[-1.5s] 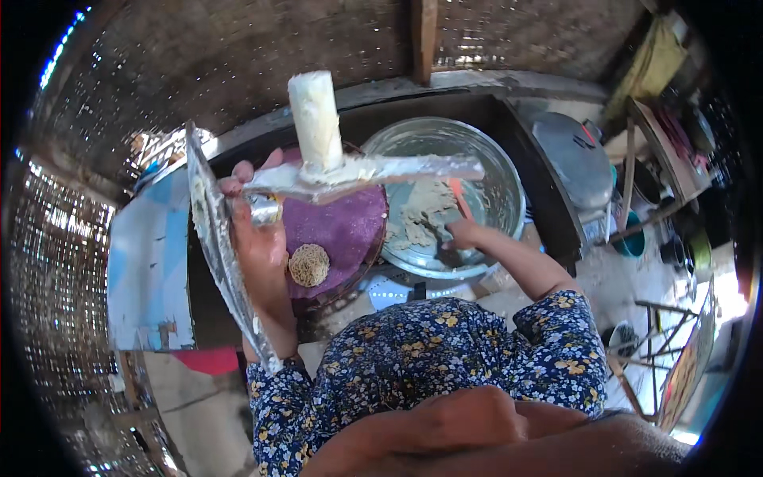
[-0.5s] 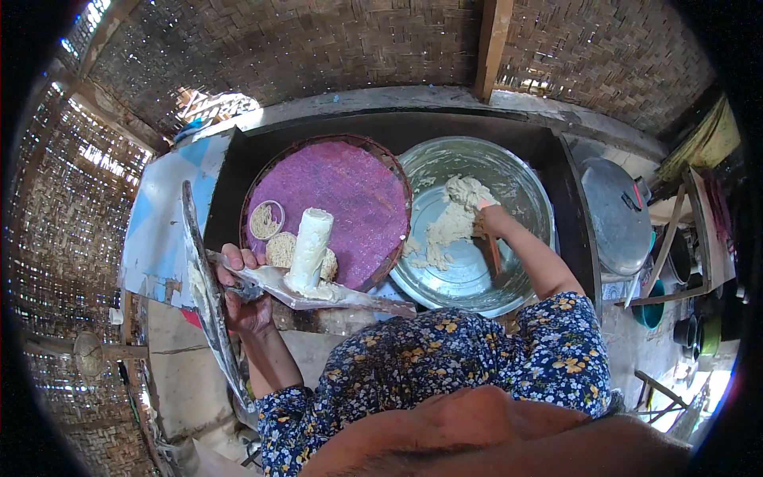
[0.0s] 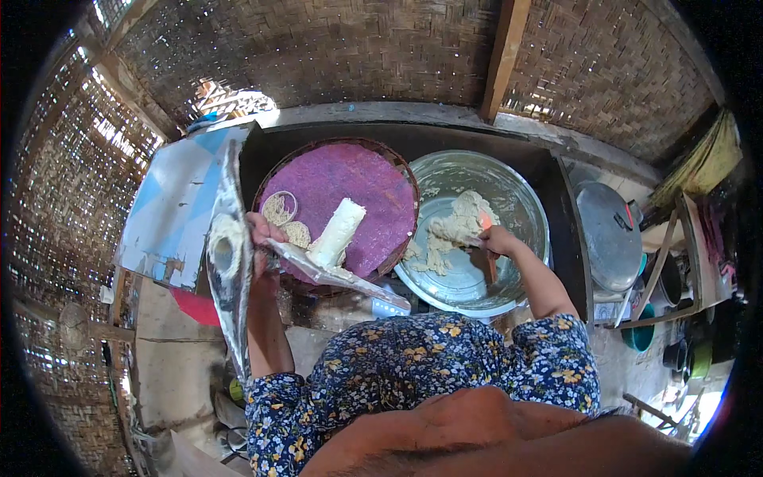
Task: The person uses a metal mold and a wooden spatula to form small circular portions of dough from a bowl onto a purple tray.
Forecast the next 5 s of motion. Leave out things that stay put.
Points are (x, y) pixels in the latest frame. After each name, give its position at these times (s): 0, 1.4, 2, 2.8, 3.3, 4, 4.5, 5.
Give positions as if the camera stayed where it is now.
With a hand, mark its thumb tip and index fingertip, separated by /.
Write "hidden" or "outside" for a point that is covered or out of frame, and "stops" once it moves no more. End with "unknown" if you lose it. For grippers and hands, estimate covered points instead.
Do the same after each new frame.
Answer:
metal dough mold with handles: (229, 253) (404, 218) (388, 200) (405, 222) (415, 218) (417, 179) (410, 171) (402, 171)
wooden press plunger with white peg: (324, 260) (392, 272) (402, 250) (390, 268) (399, 277) (429, 235) (423, 228) (417, 232)
wooden-handled spatula: (470, 240) (517, 197) (503, 185) (495, 212) (495, 208) (469, 198) (468, 210) (472, 218)
left hand: (265, 253)/(260, 239) (406, 211)/(398, 202) (398, 175)/(412, 174) (410, 212)/(404, 204) (417, 216)/(409, 203) (415, 165)/(423, 157) (409, 156)/(421, 155) (423, 161)/(427, 151)
right hand: (483, 242)/(481, 243) (529, 209)/(527, 194) (529, 201)/(528, 182) (495, 227)/(495, 216) (516, 219)/(526, 213) (484, 213)/(491, 206) (480, 229)/(487, 223) (494, 235)/(499, 229)

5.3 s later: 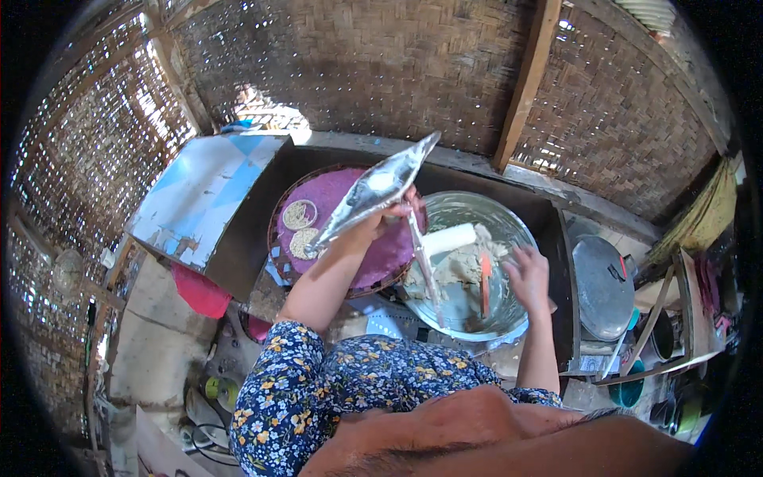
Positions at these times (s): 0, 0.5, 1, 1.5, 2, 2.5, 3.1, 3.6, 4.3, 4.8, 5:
metal dough mold with handles: (377, 188) (362, 260) (351, 238) (318, 205) (311, 192) (317, 192) (311, 202) (321, 175) (271, 249) (288, 252) (287, 247)
wooden press plunger with white peg: (426, 248) (456, 245) (378, 230) (373, 186) (333, 159) (330, 169) (323, 182) (338, 154) (237, 224) (254, 225) (254, 221)
wooden-handled spatula: (507, 265) (459, 312) (459, 312) hidden hidden hidden hidden hidden hidden hidden hidden
left hand: (411, 213)/(411, 190) (387, 279)/(388, 230) (369, 272)/(364, 249) (310, 220)/(324, 174) (275, 145)/(291, 109) (267, 141)/(288, 138) (265, 147)/(282, 148) (307, 182)/(325, 161) (254, 210)/(267, 209) (258, 214)/(269, 219) (264, 213)/(274, 217)
right hand: (506, 262)/(514, 249) (491, 228)/(445, 215) (378, 288)/(379, 225) (396, 243)/(386, 227) (376, 171)/(362, 206) (360, 181)/(363, 204) (350, 205)/(361, 221) (347, 183)/(360, 190) (348, 231)/(349, 212) (343, 236)/(345, 206) (339, 243)/(343, 207)

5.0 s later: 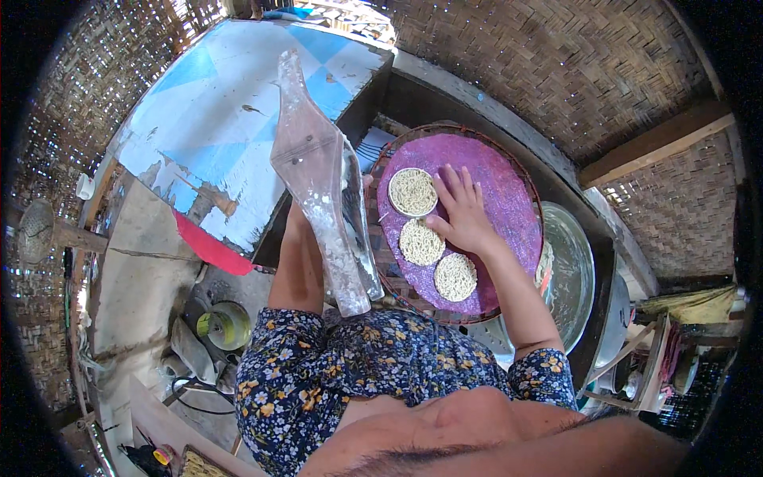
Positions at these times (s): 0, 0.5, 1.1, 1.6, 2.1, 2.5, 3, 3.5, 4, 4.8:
metal dough mold with handles: (358, 215) (357, 216) (359, 220) (358, 219) (346, 226) (331, 231) (396, 273) (514, 261) (513, 250) (507, 245)
wooden press plunger with white peg: (311, 167) (310, 168) (312, 170) (314, 169) (300, 177) (285, 185) (358, 221) (551, 264) (545, 243) (528, 237)
white plastic ring: (412, 192) (412, 192) (412, 192) (416, 191) (443, 186) (502, 264) (491, 264) stops
left hand: (328, 158)/(345, 168) (326, 156)/(350, 159) (329, 152)/(352, 171) (329, 151)/(347, 173) (323, 162)/(336, 169) (319, 168)/(349, 161) (381, 201)/(391, 190) (518, 217)/(543, 189) (484, 129)/(522, 142) (462, 129)/(493, 144)
right hand: (425, 223)/(437, 177) (424, 211)/(425, 169) (428, 222)/(435, 178) (439, 183)/(443, 182) (474, 186)/(475, 184) (521, 256)/(524, 252) (514, 256)/(519, 251) (560, 291)/(523, 287) (566, 259)/(532, 274) (554, 260)/(541, 281)

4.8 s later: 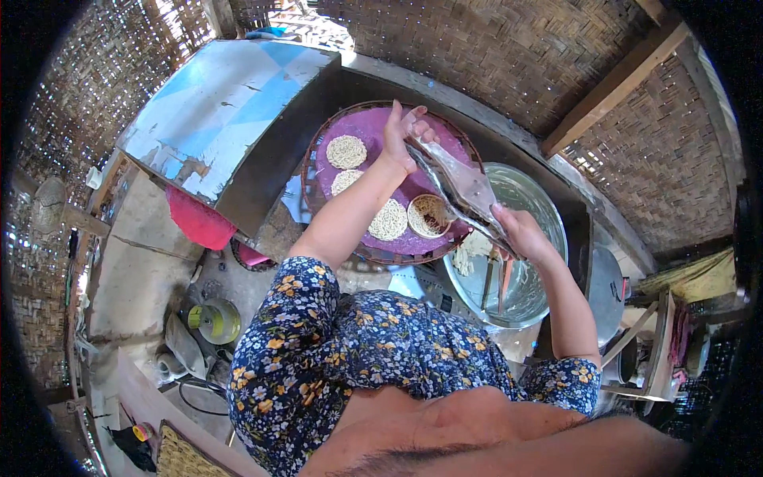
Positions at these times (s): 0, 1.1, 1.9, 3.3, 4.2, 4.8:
metal dough mold with handles: (446, 197) (384, 189) (303, 218) (463, 194) (384, 174) (315, 204)
wooden press plunger with white peg: (467, 187) (397, 163) (267, 199) (538, 225) (464, 184) (407, 228)
wooden-handled spatula: (488, 281) (488, 281) (488, 281) (488, 281) (489, 255) (483, 262)
white plastic ring: (429, 216) (429, 216) (436, 207) hidden hidden (385, 173)
left hand: (392, 100)/(423, 109) (404, 177)/(401, 159) (304, 195)/(300, 190) (453, 212)/(451, 198) (407, 177)/(392, 157) (340, 212)/(336, 198)
right hand: (496, 204)/(492, 234) (463, 196)/(460, 197) (457, 201)/(464, 201) (543, 205)/(557, 163) (487, 263)/(494, 259) (482, 272)/(482, 273)

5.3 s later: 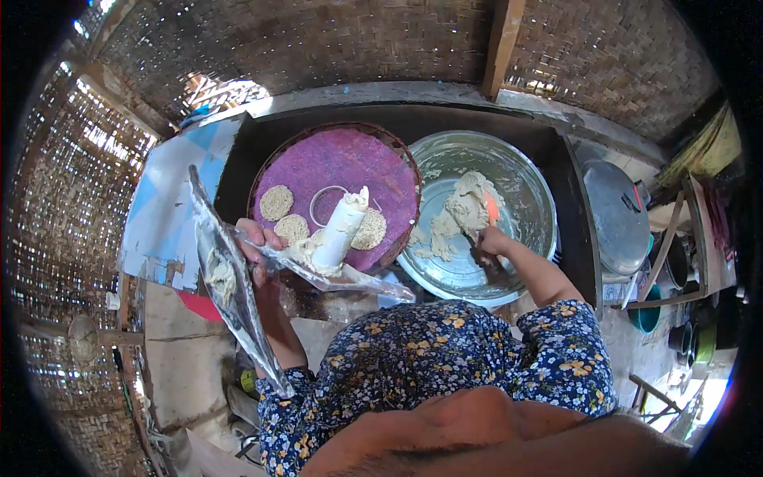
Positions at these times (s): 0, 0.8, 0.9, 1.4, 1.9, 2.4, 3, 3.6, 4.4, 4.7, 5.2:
metal dough mold with handles: (229, 284) (372, 218) (374, 220) (370, 185) (399, 187) (372, 180) (371, 182) (365, 167) (386, 156) (314, 164) (304, 221)
wooden press plunger with white peg: (328, 262) (356, 283) (353, 281) (380, 244) (388, 253) (388, 243) (380, 248) (407, 227) (413, 221) (387, 207) (413, 204)
wooden-handled spatula: (475, 233) (472, 188) (454, 173) (493, 151) (481, 181) (482, 173) (476, 170) (478, 163) (456, 191) (508, 203) (500, 233)
left hand: (254, 279)/(248, 268) (375, 224)/(371, 204) (379, 221)/(373, 203) (379, 191)/(371, 177) (396, 195)/(389, 183) (375, 173)/(380, 161) (373, 180)/(372, 169) (380, 161)/(383, 140) (388, 155)/(392, 148) (348, 173)/(341, 157) (332, 231)/(325, 176)
right hand: (474, 245)/(474, 247) (505, 194)/(488, 173) (484, 179)/(466, 154) (521, 165)/(522, 149) (487, 196)/(487, 185) (505, 187)/(505, 166) (490, 185)/(491, 176) (494, 193)/(499, 184) (467, 209)/(474, 198) (496, 201)/(504, 183) (463, 196)/(400, 203)

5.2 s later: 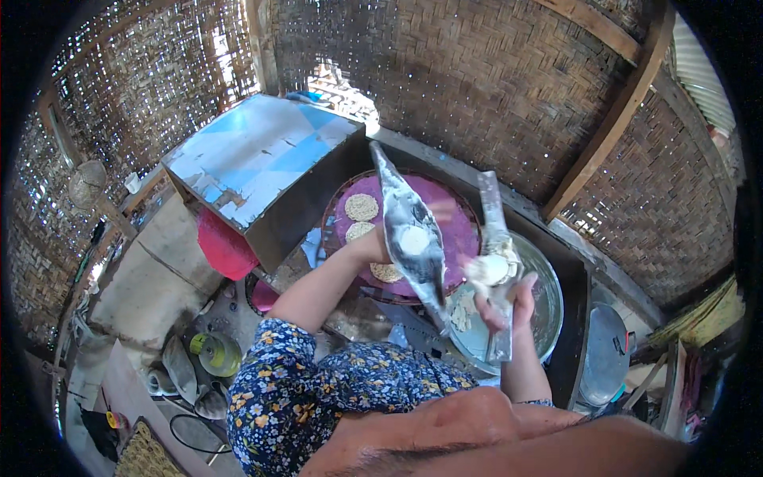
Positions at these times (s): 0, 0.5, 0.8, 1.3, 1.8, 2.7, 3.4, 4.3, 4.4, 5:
metal dough mold with handles: (411, 235) (410, 232) (413, 235) (435, 220) (440, 241) (443, 240) (432, 241) (326, 252) (309, 257) (307, 262)
wooden press plunger with white peg: (498, 265) (469, 230) (444, 226) (483, 224) (474, 223) (464, 225) (451, 234) (300, 228) (277, 230) (275, 240)
wooden-handled spatula: (518, 328) (500, 348) (500, 348) (500, 348) (500, 348) (500, 348) (500, 348) hidden hidden hidden
white plastic ring: (408, 237) (408, 237) (408, 237) (408, 237) (408, 237) (408, 237) (408, 237) (430, 256) (430, 243) (419, 224)
left hand: (429, 254)/(447, 213) (412, 257)/(417, 239) (417, 257)/(418, 243) (425, 221)/(453, 189) (418, 149)/(442, 153) (411, 152)/(419, 172) (399, 157)/(412, 178) (315, 231)/(309, 210) (305, 234)/(299, 215) (299, 234)/(293, 220)
right hand: (535, 273)/(487, 261) (450, 280)/(481, 218) (429, 282)/(451, 225) (497, 278)/(468, 271) (512, 245)/(475, 278) (486, 249)/(482, 263) (476, 266)/(474, 273) (454, 256)/(462, 258) (456, 244)/(465, 248) (443, 227)/(451, 229)

